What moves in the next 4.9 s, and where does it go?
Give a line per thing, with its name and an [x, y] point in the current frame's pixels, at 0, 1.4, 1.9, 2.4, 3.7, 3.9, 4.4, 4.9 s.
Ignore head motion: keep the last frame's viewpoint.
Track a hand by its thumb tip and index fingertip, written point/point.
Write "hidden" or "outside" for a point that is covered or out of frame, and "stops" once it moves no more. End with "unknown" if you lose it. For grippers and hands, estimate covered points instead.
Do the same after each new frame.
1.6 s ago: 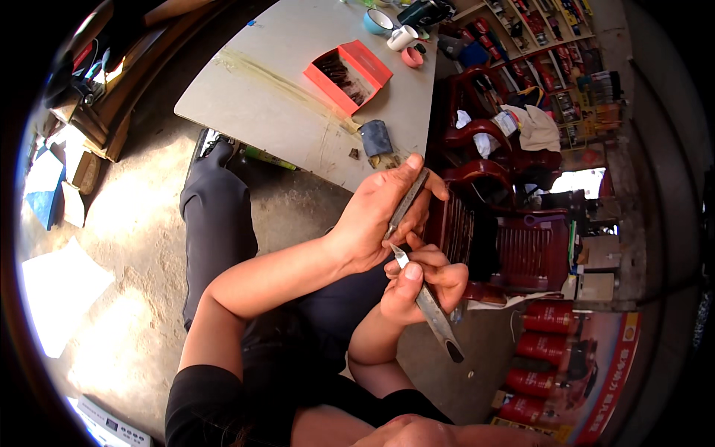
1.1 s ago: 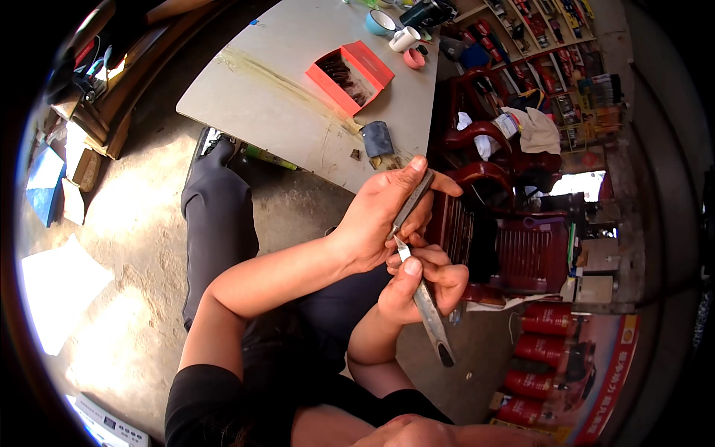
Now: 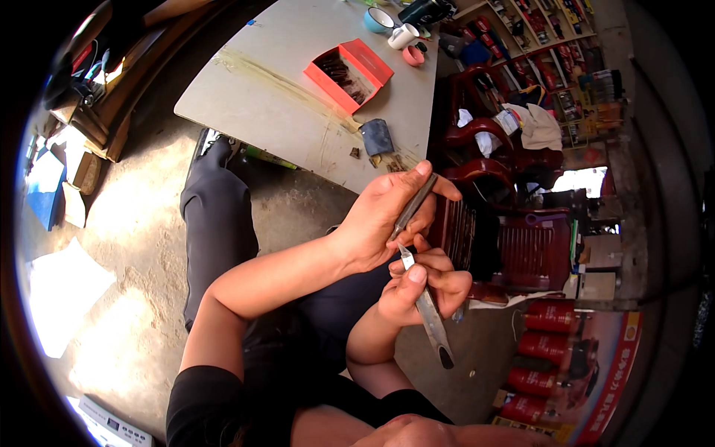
left hand: [420, 158]/[450, 201] [412, 158]/[435, 197] [412, 158]/[432, 197] [412, 153]/[442, 195] [414, 156]/[440, 200] [418, 159]/[441, 204] [415, 160]/[438, 202] [415, 156]/[437, 201]
right hand: [422, 266]/[430, 271] [404, 255]/[420, 267] [405, 256]/[420, 268] [423, 261]/[431, 269] [404, 256]/[421, 267] [415, 260]/[427, 271] [410, 255]/[424, 267] [414, 254]/[425, 266]

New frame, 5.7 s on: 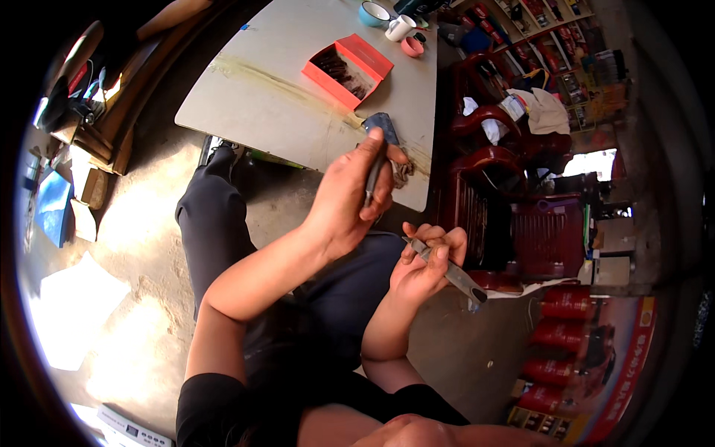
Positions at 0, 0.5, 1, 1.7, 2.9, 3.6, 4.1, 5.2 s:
flat steel carving knife: [447, 268] [356, 202] [321, 149] [316, 146] stops
dark metal rod with pointed tip: [374, 172] [293, 175] [327, 184] [326, 188] [339, 192] [388, 185] [399, 196] [394, 205]
small gray and yellow sandpaper scrap: [381, 155] [381, 155] [381, 155] hidden hidden [408, 188] [418, 200] [419, 206]
left hand: [374, 132]/[399, 159] [288, 145]/[298, 154] [318, 169]/[331, 183] [324, 174]/[326, 183] [342, 189]/[341, 190] [392, 186]/[390, 181] [404, 200]/[403, 193] [393, 211]/[395, 200]
right hand: [447, 242]/[432, 247] [336, 207]/[334, 214] [319, 161]/[329, 162] [357, 158]/[363, 155] [375, 162]/[382, 157] [416, 197]/[414, 192] [427, 210]/[423, 204] [432, 209]/[414, 198]

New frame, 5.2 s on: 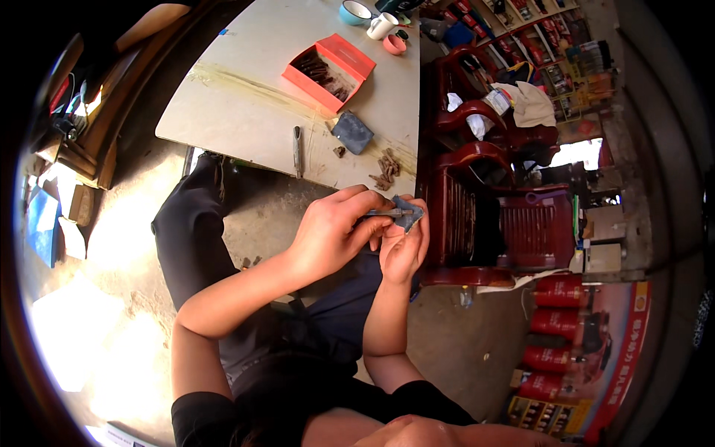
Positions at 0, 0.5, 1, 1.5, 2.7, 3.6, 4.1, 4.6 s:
dark metal rod with pointed tip: [381, 213] [402, 217] [411, 208] [412, 210] hidden hidden hidden [374, 200]
small gray and yellow sandpaper scrap: [407, 213] [424, 217] [429, 207] [433, 203] hidden [406, 219] [385, 217] [386, 201]
left hand: [380, 220]/[382, 208] [397, 225]/[401, 212] [403, 213]/[407, 200] [410, 215]/[418, 197] [400, 225]/[413, 223] [395, 215]/[383, 207] [376, 214]/[371, 207] [374, 193]/[369, 211]
right hand: [420, 216]/[401, 204] [463, 223]/[424, 221] [446, 222]/[429, 197] [443, 219]/[439, 205] [416, 225]/[411, 216] [420, 201]/[404, 224] [398, 201]/[389, 227] [396, 195]/[390, 202]

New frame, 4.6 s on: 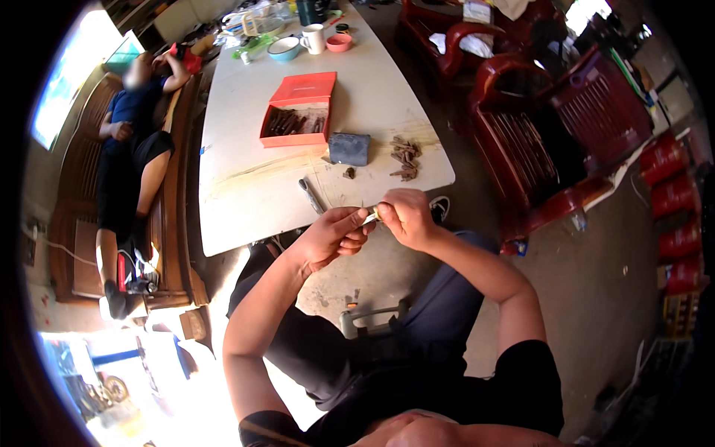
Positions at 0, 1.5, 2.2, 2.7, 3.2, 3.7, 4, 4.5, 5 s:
dark metal rod with pointed tip: [368, 218] hidden [365, 234] [364, 241] [351, 206] [376, 226] [372, 232] hidden hidden
small gray and yellow sandpaper scrap: [377, 212] [366, 227] hidden hidden [409, 196] [397, 216] [394, 223] [386, 232] [389, 226]
left hand: [362, 212]/[370, 230] [366, 221]/[359, 219] [364, 226]/[365, 243] [361, 231]/[363, 245] [350, 206]/[354, 215] [372, 229]/[376, 232] [370, 236]/[370, 234] [373, 239]/[365, 229] [370, 236]/[368, 224]
right hand: [379, 203]/[386, 208] [367, 215]/[373, 240] [376, 223]/[381, 230] [379, 224]/[384, 235] [420, 180]/[411, 210] [412, 193]/[394, 216] [408, 206]/[395, 228] [389, 218]/[394, 244] [391, 207]/[397, 233]

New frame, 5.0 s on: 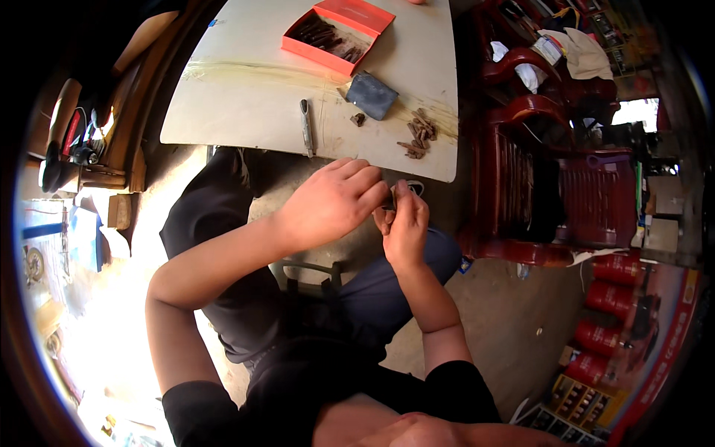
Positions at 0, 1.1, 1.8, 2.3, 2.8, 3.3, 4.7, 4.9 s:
dark metal rod with pointed tip: hidden [390, 185] [392, 201] [403, 191] [409, 212] [389, 215] [394, 175] [389, 214]
small gray and yellow sandpaper scrap: [391, 201] [442, 201] [409, 188] [425, 185] [443, 212] [425, 210] [465, 173] [456, 192]
left hand: [371, 205]/[376, 192] [390, 185]/[384, 201] [384, 194]/[392, 214] [387, 200]/[392, 182] [390, 229]/[395, 204] [394, 229]/[394, 215] [384, 186]/[391, 182] [378, 217]/[401, 225]
right hand: [404, 184]/[396, 214] [470, 196]/[433, 199] [417, 200]/[389, 175] [433, 195]/[409, 165] [458, 208]/[433, 206] [434, 225]/[413, 203] [475, 173]/[462, 150] [467, 198]/[449, 174]

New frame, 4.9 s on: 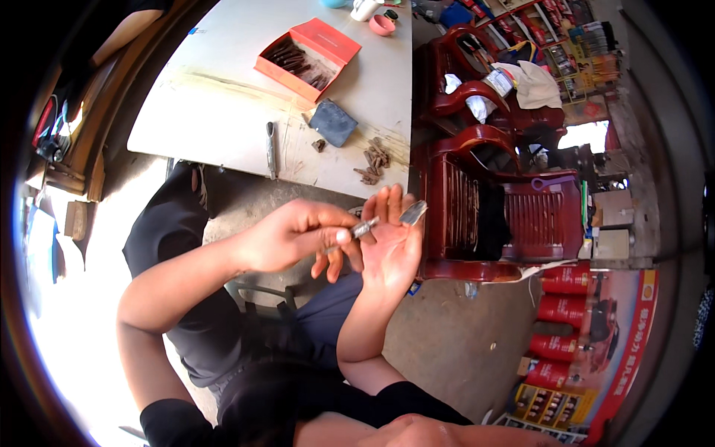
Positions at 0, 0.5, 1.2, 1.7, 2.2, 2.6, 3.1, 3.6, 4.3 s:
dark metal rod with pointed tip: [357, 230] [356, 276] [363, 248] [362, 245] [362, 246] [364, 251] [358, 235] [335, 258] [313, 251]
small gray and yellow sandpaper scrap: [413, 212] [383, 227] [391, 242] [383, 243] [412, 247] [400, 249] [425, 232] [337, 157] [317, 157]
left hand: [349, 233]/[367, 241] [342, 291]/[372, 271] [353, 250]/[370, 241] [342, 248]/[362, 235] [355, 248]/[372, 248] [355, 251]/[372, 246] [355, 239]/[363, 237] [351, 275]/[352, 268] [332, 269]/[320, 265]
right hand: [423, 218]/[407, 197] [400, 244]/[373, 223] [406, 259]/[381, 231] [400, 250]/[371, 236] [408, 254]/[389, 230] [389, 258]/[366, 237] [404, 231]/[391, 223] [344, 155]/[338, 154] [272, 163]/[283, 165]

